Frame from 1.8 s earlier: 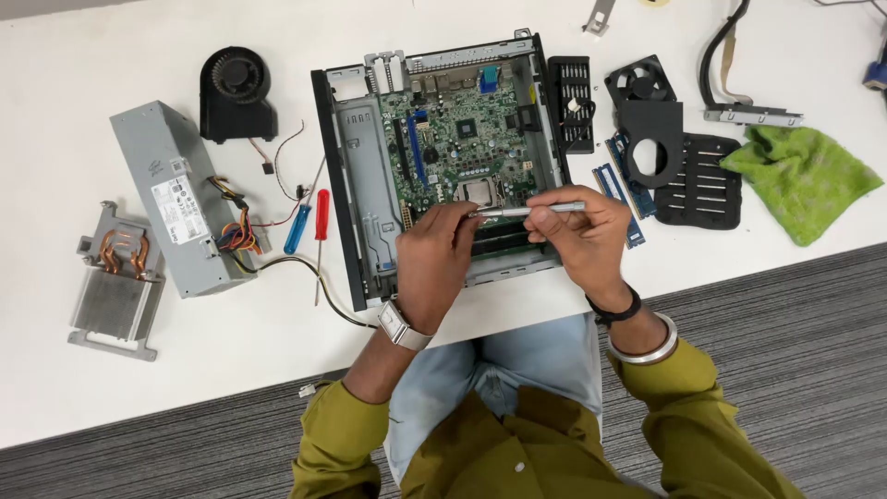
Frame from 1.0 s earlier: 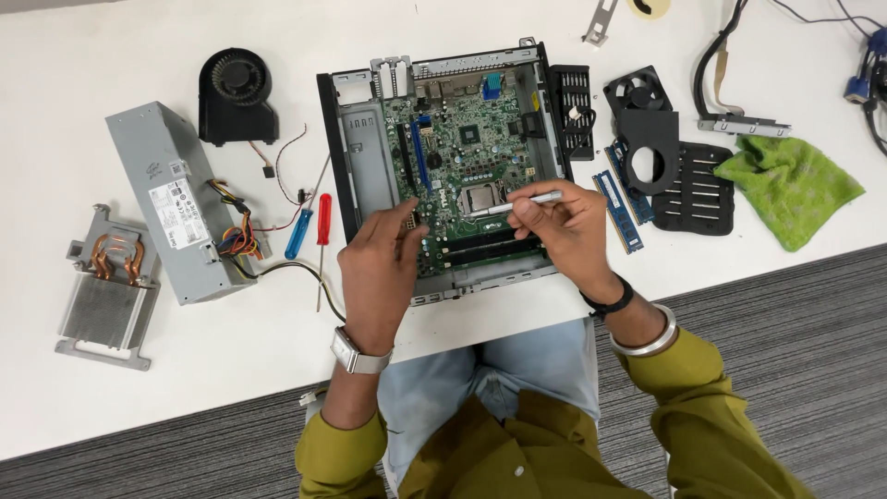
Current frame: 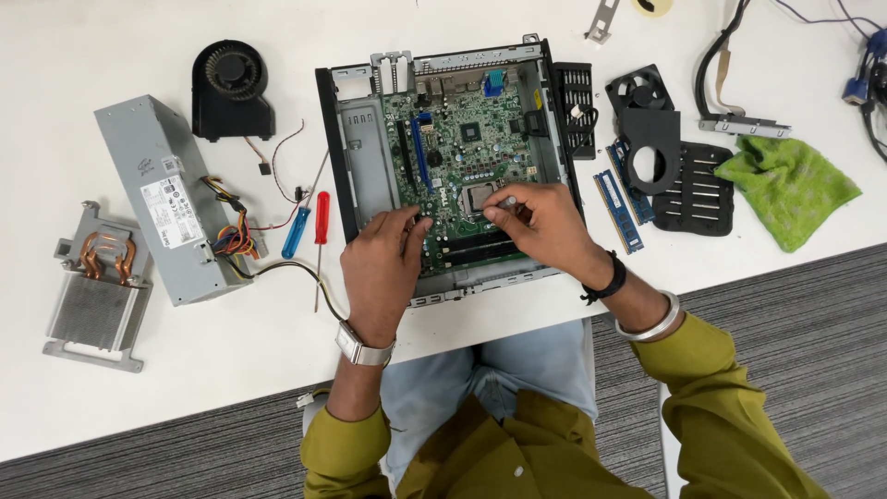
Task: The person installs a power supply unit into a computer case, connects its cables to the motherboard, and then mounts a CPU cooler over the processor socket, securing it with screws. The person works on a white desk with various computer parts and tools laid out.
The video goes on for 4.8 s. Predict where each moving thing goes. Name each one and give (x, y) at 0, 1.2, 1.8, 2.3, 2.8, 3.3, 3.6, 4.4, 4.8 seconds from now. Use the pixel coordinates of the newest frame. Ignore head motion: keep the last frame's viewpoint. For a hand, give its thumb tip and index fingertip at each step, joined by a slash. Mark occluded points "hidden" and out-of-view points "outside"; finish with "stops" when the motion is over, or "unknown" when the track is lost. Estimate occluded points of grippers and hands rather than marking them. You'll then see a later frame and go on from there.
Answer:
silver precision screwdriver: (502, 205) (507, 192) (505, 194) (504, 195) (506, 196) (474, 221) (462, 230) (448, 241) (448, 240)
right hand: (487, 213)/(488, 208) (496, 197)/(495, 192) (492, 202)/(490, 197) (490, 204)/(491, 198) (492, 203)/(492, 197) (455, 234)/(455, 225) (448, 243)/(452, 237) (440, 252)/(445, 244) (442, 252)/(451, 246)

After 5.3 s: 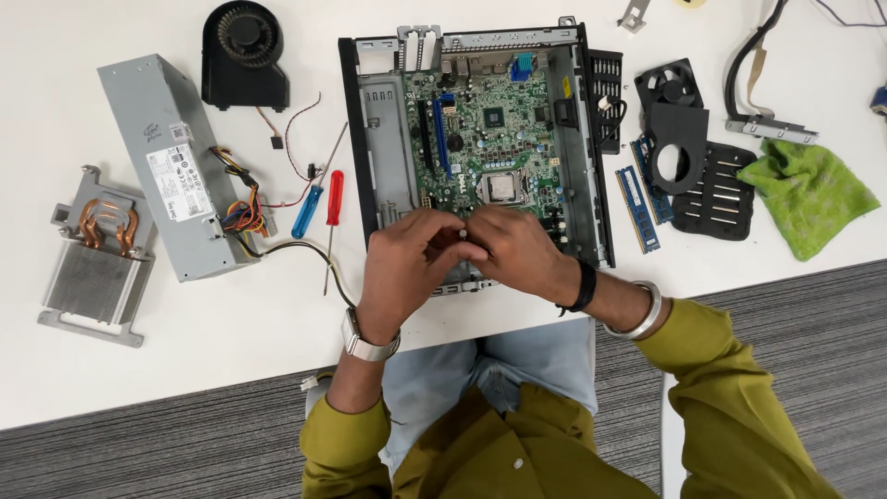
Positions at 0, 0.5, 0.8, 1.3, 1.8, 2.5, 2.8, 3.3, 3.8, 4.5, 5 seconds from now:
right hand: (464, 247)/(478, 239) (473, 242)/(465, 237) (475, 241)/(467, 233) (472, 249)/(469, 241) (474, 250)/(457, 239) (463, 245)/(472, 234) stops

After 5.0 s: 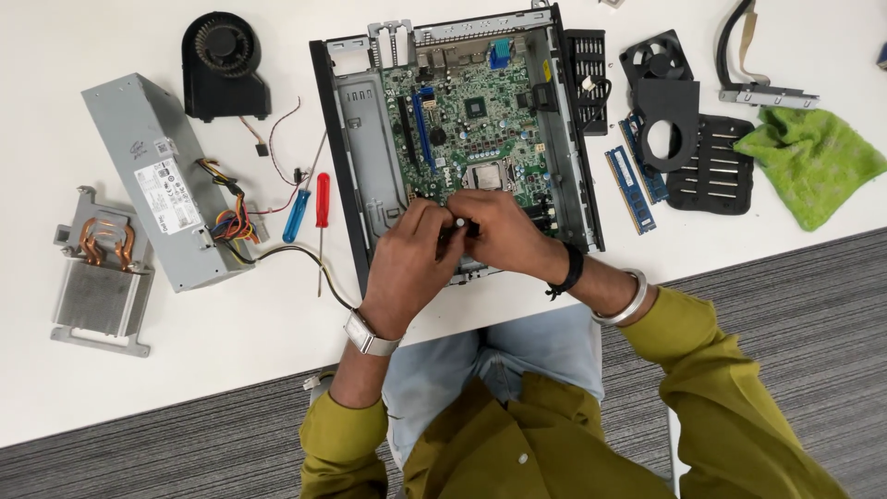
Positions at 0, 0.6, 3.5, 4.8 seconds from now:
silver precision screwdriver: (460, 225) (452, 224) (511, 174) (600, 186)
grey power supply unit with cables: (158, 184) (158, 184) (158, 184) (136, 168)
right hand: (465, 233)/(463, 220) (458, 236)/(457, 224) (529, 190)/(505, 177) (618, 196)/(623, 194)

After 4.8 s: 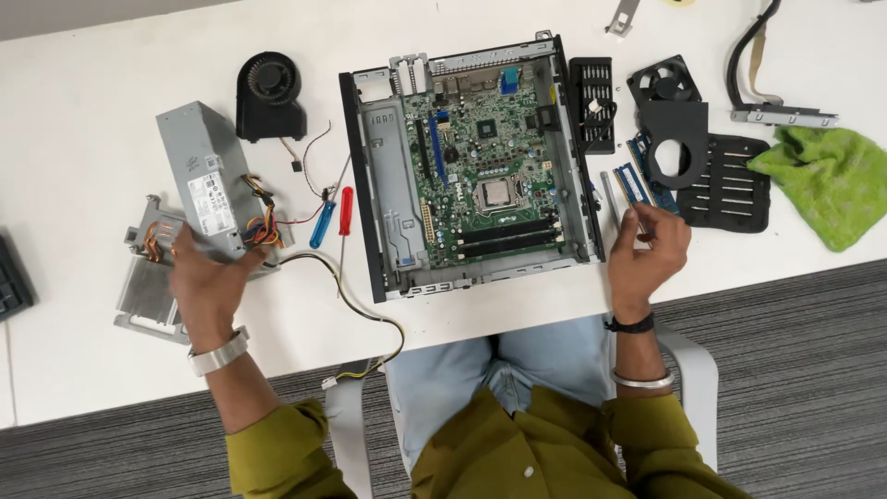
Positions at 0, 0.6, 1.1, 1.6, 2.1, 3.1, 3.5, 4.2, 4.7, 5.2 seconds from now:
grey power supply unit with cables: (208, 194) (254, 224) (409, 224) (424, 209) (414, 184) (420, 170) (418, 169) (406, 163) (396, 162) (395, 170)
left hand: (260, 255)/(187, 229) (279, 344)/(229, 283) (421, 323)/(375, 259) (487, 280)/(415, 233) (468, 263)/(406, 217) (442, 262)/(432, 240) (467, 252)/(408, 221) (447, 248)/(400, 213) (429, 250)/(389, 215) (424, 257)/(396, 227)
right hand: (629, 211)/(634, 209) (485, 289)/(477, 214) (448, 330)/(464, 264) (440, 211)/(437, 160) (421, 178)/(411, 155) (433, 172)/(418, 155) (423, 180)/(417, 158) (412, 171)/(399, 156) (407, 174)/(401, 140) (408, 196)/(397, 147)

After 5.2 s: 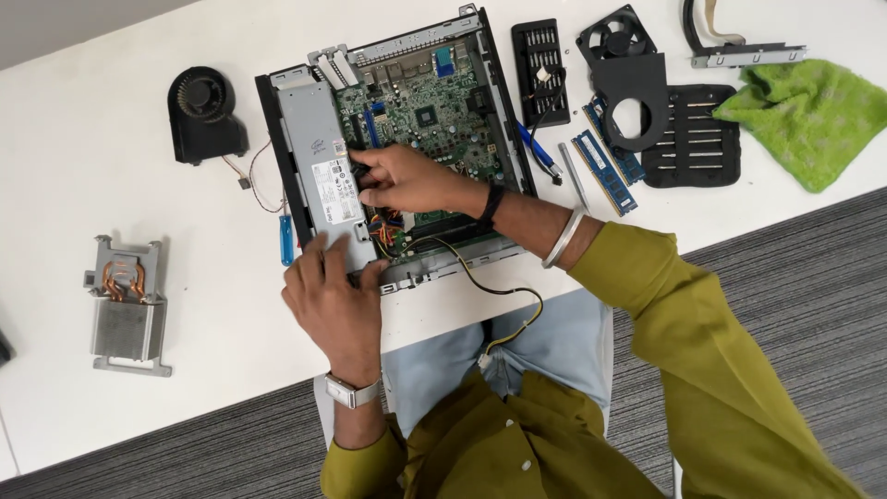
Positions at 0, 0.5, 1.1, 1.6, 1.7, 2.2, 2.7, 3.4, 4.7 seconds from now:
left hand: (383, 264)/(347, 239) (384, 269)/(346, 225) (384, 258)/(346, 225) (398, 264)/(341, 247) (410, 270)/(352, 253) (403, 266)/(353, 252) (386, 267)/(360, 254) (365, 270)/(337, 253) (392, 262)/(376, 201)
right hand: (362, 202)/(346, 150) (345, 219)/(364, 197) (354, 194)/(357, 188) (355, 200)/(359, 196) (366, 216)/(359, 187) (369, 220)/(351, 164) (385, 261)/(360, 149) (393, 269)/(364, 148) (362, 115)/(348, 85)

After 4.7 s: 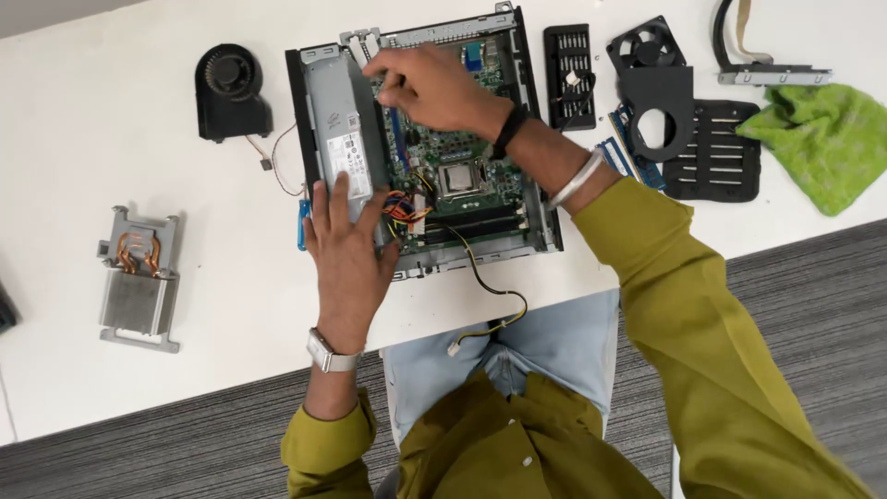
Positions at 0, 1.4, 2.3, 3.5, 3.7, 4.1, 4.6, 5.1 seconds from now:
grey power supply unit with cables: (345, 154) (337, 163) (322, 144) (325, 131) stops
left hand: (397, 253)/(386, 189) (388, 219)/(378, 213) (345, 248)/(322, 189) (388, 227)/(371, 166) (395, 222)/(381, 167) (385, 210)/(381, 178) (375, 193)/(379, 181) (391, 219)/(370, 171)
right hand: (380, 104)/(368, 73) (362, 152)/(329, 114) (367, 89)/(366, 27) (415, 229)/(391, 161) (422, 213)/(406, 172) (407, 207)/(398, 184) (411, 226)/(412, 150) (420, 198)/(379, 122)

